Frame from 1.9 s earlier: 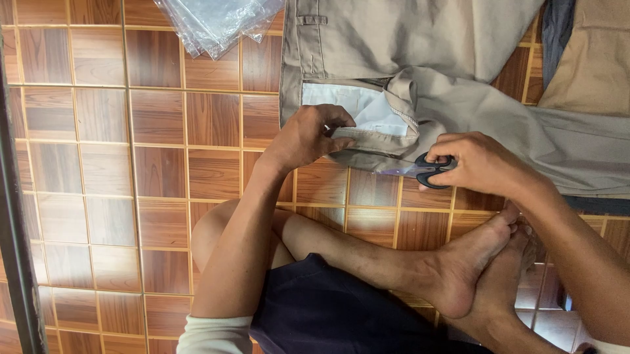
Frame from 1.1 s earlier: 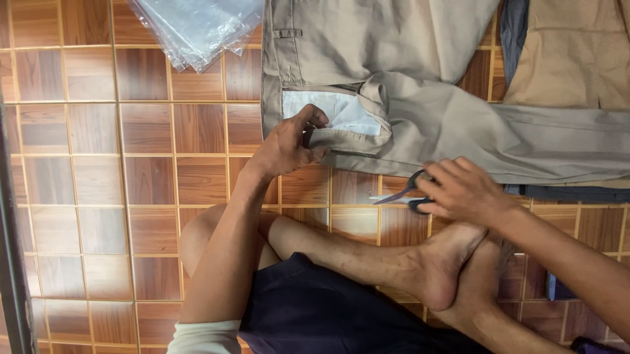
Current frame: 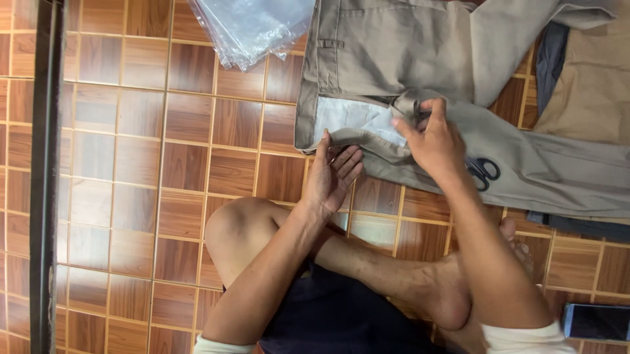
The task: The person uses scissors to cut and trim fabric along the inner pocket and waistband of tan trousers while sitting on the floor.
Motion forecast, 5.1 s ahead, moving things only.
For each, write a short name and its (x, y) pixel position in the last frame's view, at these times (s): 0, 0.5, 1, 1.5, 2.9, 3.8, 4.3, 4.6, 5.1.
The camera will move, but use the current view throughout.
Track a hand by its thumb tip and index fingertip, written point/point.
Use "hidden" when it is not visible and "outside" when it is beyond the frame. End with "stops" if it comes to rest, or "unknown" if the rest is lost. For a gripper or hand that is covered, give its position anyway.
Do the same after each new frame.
black-handled scissors: (471, 168) (471, 168) (471, 168) (471, 168) (487, 156) (432, 147) (430, 146) (452, 146) (421, 203)
tan trousers with white pocket lining: (433, 98) (467, 101) (463, 98) (462, 98) (463, 97) (457, 98) (459, 97) (458, 97) (453, 97)
left hand: (325, 130)/(343, 147) (387, 120)/(382, 112) (403, 143)/(398, 114) (408, 149)/(407, 127) (394, 140)/(387, 122) (400, 149)/(394, 142) (399, 150)/(394, 138) (394, 146)/(389, 131) (382, 131)/(378, 132)
right hand: (396, 121)/(424, 108) (462, 134)/(476, 126) (404, 136)/(411, 123) (407, 136)/(412, 131) (482, 183)/(493, 163) (435, 173)/(449, 148) (437, 163)/(445, 149) (452, 168)/(459, 146) (438, 210)/(439, 196)

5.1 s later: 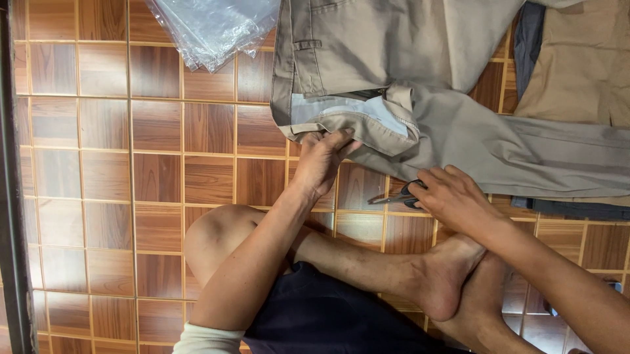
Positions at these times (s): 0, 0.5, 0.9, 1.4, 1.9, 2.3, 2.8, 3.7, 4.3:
black-handled scissors: (403, 198) (414, 170) (407, 150) (404, 145) (406, 144) (405, 142) (403, 138) stops
left hand: (355, 129)/(352, 129) (368, 138)/(358, 124) (374, 141)/(364, 123) (375, 143)/(365, 124) (372, 134)/(362, 119) (370, 135)/(363, 121) (371, 136)/(366, 124) (371, 136)/(366, 124) (378, 137)/(369, 121)
right hand: (420, 203)/(419, 189) (420, 190)/(432, 166) (418, 176)/(427, 152) (409, 170)/(421, 150) (414, 169)/(425, 149) (413, 165)/(427, 144) (413, 161)/(425, 137) (414, 163)/(419, 140) (409, 163)/(417, 141)

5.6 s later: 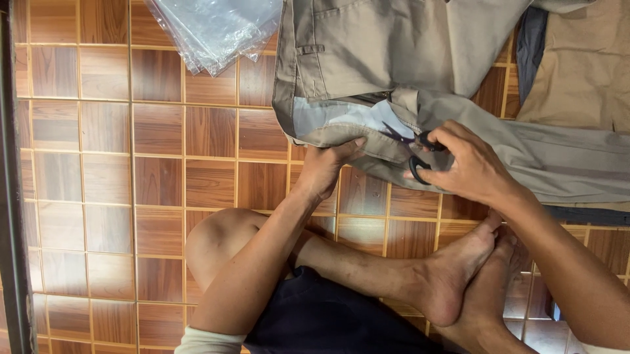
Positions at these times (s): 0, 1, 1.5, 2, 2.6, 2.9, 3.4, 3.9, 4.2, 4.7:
black-handled scissors: (411, 146) (401, 138) (422, 170) (390, 210) (390, 210) (390, 210) (390, 210) (390, 210) (390, 210) (409, 193)
left hand: (370, 141)/(361, 123) (373, 142)/(369, 128) (363, 137)/(364, 130) (376, 136)/(362, 124) (376, 141)/(357, 126) (378, 148)/(361, 130) (374, 126)/(351, 124) (366, 127)/(357, 128) (363, 121)/(351, 125) (365, 142)/(355, 133)
right hand: (420, 173)/(430, 151) (411, 158)/(421, 138) (414, 167)/(433, 163) (395, 204)/(415, 196) (424, 102)/(430, 103) (377, 141)/(383, 127) (381, 134)/(384, 134) (382, 148)/(390, 147) (407, 227)/(410, 210) (422, 207)/(429, 186)

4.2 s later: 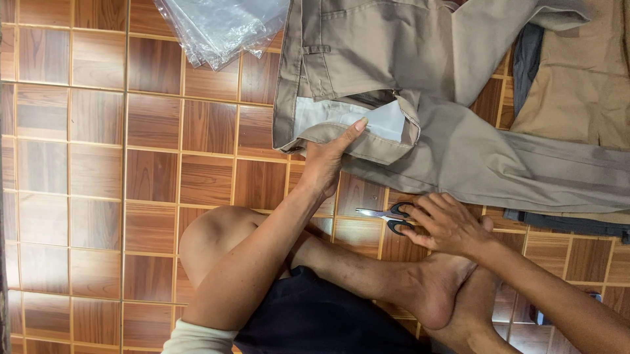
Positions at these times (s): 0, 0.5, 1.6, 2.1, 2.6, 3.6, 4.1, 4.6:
black-handled scissors: (388, 215) (408, 194) (407, 147) (405, 144) (417, 149) (401, 147) stops
left hand: (369, 119)/(354, 123) (367, 141)/(357, 132) (379, 150)/(374, 136) (383, 150)/(373, 136) (372, 146)/(371, 141) (384, 147)/(378, 136) stops
right hand: (404, 227)/(408, 210) (419, 208)/(427, 187) (417, 170)/(430, 152) (416, 163)/(427, 153) (417, 180)/(448, 161) (410, 170)/(421, 156) stops

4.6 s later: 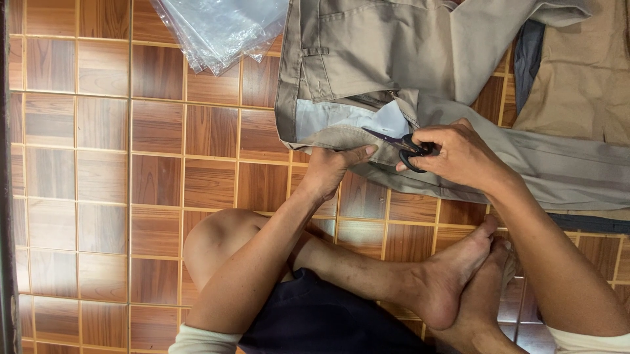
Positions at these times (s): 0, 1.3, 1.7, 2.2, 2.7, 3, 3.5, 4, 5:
black-handled scissors: (399, 144) (388, 219) (388, 219) (388, 219) (388, 219) (388, 219) (388, 219) (388, 219) (417, 162)
left hand: (381, 147)/(375, 136) (380, 154)/(364, 135) (372, 153)/(367, 148) (383, 149)/(367, 130) (390, 148)/(368, 127) (385, 149)/(370, 128) (374, 136)/(360, 126) (378, 135)/(359, 123) (374, 148)/(358, 126)
right hand: (408, 164)/(421, 158) (444, 86)/(468, 53) (443, 92)/(434, 77) (382, 144)/(385, 129) (384, 142)/(383, 133) (385, 142)/(381, 141) (379, 148)/(376, 152) (403, 228)/(405, 206) (418, 183)/(433, 158)

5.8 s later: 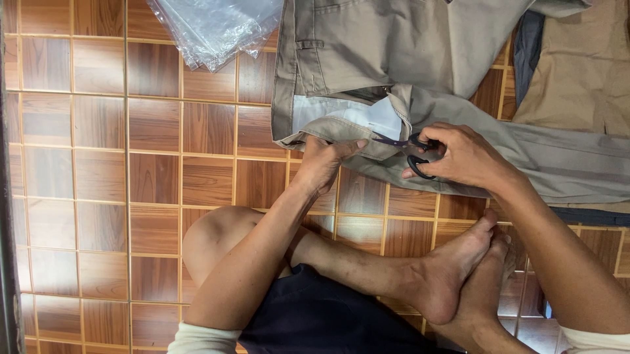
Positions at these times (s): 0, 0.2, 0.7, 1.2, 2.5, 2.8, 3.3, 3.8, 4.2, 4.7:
black-handled scissors: (408, 148) (406, 148) (408, 148) (402, 147) (399, 209) (387, 210) (379, 211) stops
left hand: (372, 143)/(362, 126) (373, 143)/(366, 127) (374, 145)/(368, 127) (382, 147)/(376, 132) (370, 137)/(362, 127) (366, 128)/(360, 127) (374, 142)/(356, 124) (365, 137)/(357, 120) (380, 143)/(370, 120) (378, 146)/(370, 123)
right hand: (406, 173)/(421, 154) (406, 173)/(423, 154) (408, 176)/(425, 159) (404, 172)/(420, 155) (416, 215)/(422, 203) (401, 213)/(410, 205) (389, 216)/(397, 206) (376, 192)/(382, 191) (385, 134)/(387, 124) (389, 133)/(388, 130)

